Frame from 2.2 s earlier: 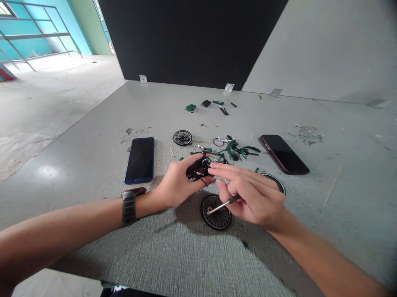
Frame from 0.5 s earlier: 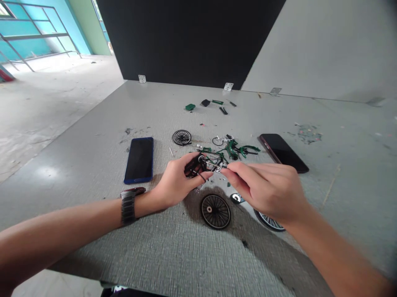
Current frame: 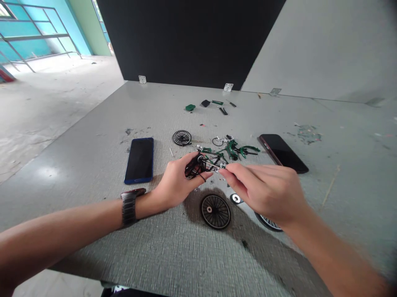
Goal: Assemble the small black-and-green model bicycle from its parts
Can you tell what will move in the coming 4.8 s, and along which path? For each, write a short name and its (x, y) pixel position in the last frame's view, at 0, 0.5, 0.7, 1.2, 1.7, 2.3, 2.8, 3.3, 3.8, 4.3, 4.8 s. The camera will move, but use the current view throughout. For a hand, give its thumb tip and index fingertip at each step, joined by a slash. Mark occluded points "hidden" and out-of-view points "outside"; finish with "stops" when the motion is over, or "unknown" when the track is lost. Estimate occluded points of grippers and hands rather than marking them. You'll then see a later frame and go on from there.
black-and-green model bicycle frame: (200, 166) (199, 165) (198, 165) (200, 165) (200, 165) (200, 164) (200, 164) (200, 163) (206, 164) (210, 160) (214, 159)
small black-handled screwdriver: (218, 167) (218, 168) (216, 167) (219, 168) (219, 169) (217, 168) (221, 168) (223, 168) (237, 159) (239, 153) (251, 154)
left hand: (212, 173)/(207, 158) (209, 171)/(204, 159) (209, 172)/(206, 160) (209, 172)/(206, 161) (210, 172)/(207, 163) (210, 172)/(207, 162) (209, 170)/(206, 159) (208, 169)/(205, 154) (208, 169)/(206, 153) (211, 168)/(206, 155) (214, 165)/(209, 155)
right hand: (224, 171)/(235, 179) (225, 170)/(228, 174) (220, 169)/(234, 180) (221, 169)/(237, 180) (220, 170)/(235, 182) (222, 171)/(232, 182) (221, 169)/(233, 186) (221, 164)/(234, 189) (229, 161)/(242, 179) (240, 159)/(238, 175) (241, 157)/(240, 156)

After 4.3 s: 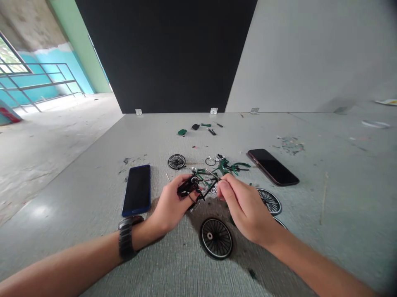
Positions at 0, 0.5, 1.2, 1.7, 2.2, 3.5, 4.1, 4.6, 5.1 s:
black-and-green model bicycle frame: (198, 184) (201, 183) (207, 192) (203, 200) (202, 201) (202, 208) (205, 206) (212, 198) (202, 194)
small black-handled screwdriver: (220, 177) (230, 176) (232, 191) (221, 206) (222, 202) (236, 195) (244, 187) (263, 176) (235, 165)
left hand: (200, 191)/(196, 179) (202, 189)/(197, 179) (208, 202)/(204, 185) (209, 206)/(209, 194) (209, 210)/(208, 192) (207, 221)/(203, 189) (201, 209)/(201, 198) (205, 214)/(201, 191) (203, 220)/(196, 189)
right hand: (221, 182)/(223, 197) (222, 179)/(223, 178) (220, 193)/(229, 198) (205, 201)/(224, 213) (201, 206)/(225, 208) (221, 193)/(242, 205) (225, 202)/(246, 201) (235, 186)/(255, 187) (216, 176)/(236, 178)

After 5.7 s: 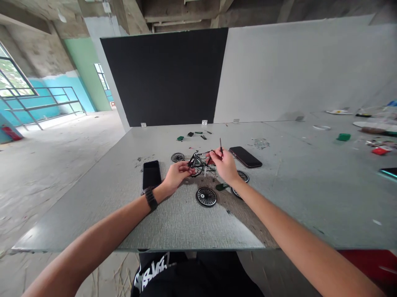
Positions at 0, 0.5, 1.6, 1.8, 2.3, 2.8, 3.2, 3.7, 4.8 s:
black-and-green model bicycle frame: (198, 163) (201, 164) (198, 170) (198, 170) (197, 171) (198, 170) (197, 165) (188, 159) (189, 163)
small black-handled screwdriver: (221, 148) (222, 149) (215, 152) (215, 153) (215, 153) (214, 153) (215, 151) (212, 155) (207, 155)
left hand: (194, 171)/(192, 163) (193, 169)/(193, 164) (193, 163)/(194, 168) (195, 165)/(195, 167) (194, 164)/(194, 168) (197, 169)/(193, 174) (193, 165)/(192, 167) (185, 160)/(182, 162) (186, 159)/(184, 162)
right hand: (210, 150)/(219, 156) (210, 152)/(219, 158) (204, 155)/(214, 161) (204, 156)/(214, 161) (204, 156)/(214, 161) (202, 156)/(214, 162) (205, 153)/(213, 161) (197, 166)/(208, 167) (201, 162)/(211, 164)

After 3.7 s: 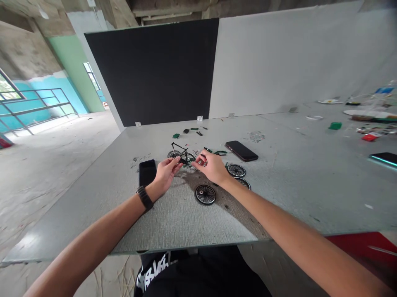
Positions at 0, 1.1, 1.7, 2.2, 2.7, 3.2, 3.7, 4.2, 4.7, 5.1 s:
small black-handled screwdriver: (208, 151) (202, 151) (203, 152) (206, 150) (202, 155) stops
left hand: (180, 157)/(177, 160) (181, 156)/(179, 160) (182, 155)/(178, 160) (184, 157)/(178, 160) (182, 156)/(178, 160) (184, 157)/(179, 160) (184, 158)/(180, 161) (183, 160)/(180, 160) (185, 161)/(181, 160) (189, 164)/(186, 164)
right hand: (192, 163)/(204, 163) (196, 158)/(207, 160) (195, 159)/(208, 160) (195, 157)/(207, 158) (195, 160)/(207, 161) (197, 158)/(207, 162) stops

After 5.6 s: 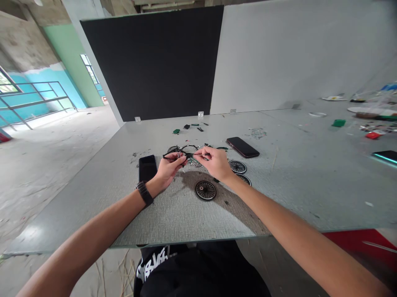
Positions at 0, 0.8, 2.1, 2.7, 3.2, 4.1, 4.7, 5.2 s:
black-and-green model bicycle frame: (182, 154) (182, 155) (186, 164) (188, 161) (184, 161) stops
small black-handled screwdriver: (204, 155) (210, 147) (201, 149) (208, 146) (202, 149) (203, 158) (208, 150) (206, 153)
left hand: (187, 157)/(184, 156) (187, 159)/(182, 155) (191, 169)/(187, 155) (179, 153)/(189, 155) (194, 168)/(194, 162) (192, 164)/(191, 162) (193, 166)/(192, 161) (191, 163)/(190, 156)
right hand: (196, 157)/(208, 160) (200, 147)/(201, 155) (192, 162)/(202, 159) (193, 157)/(207, 155) (190, 161)/(204, 159) (192, 156)/(210, 161) stops

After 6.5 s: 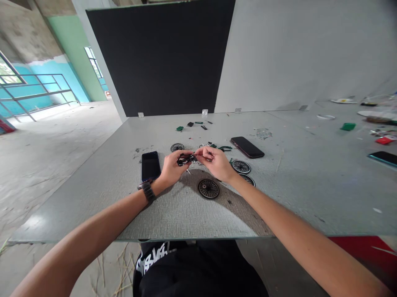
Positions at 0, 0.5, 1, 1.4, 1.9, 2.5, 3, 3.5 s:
small black-handled screwdriver: (205, 158) (204, 159) (202, 159) (202, 161) (202, 160) (204, 155) (200, 167) (198, 174)

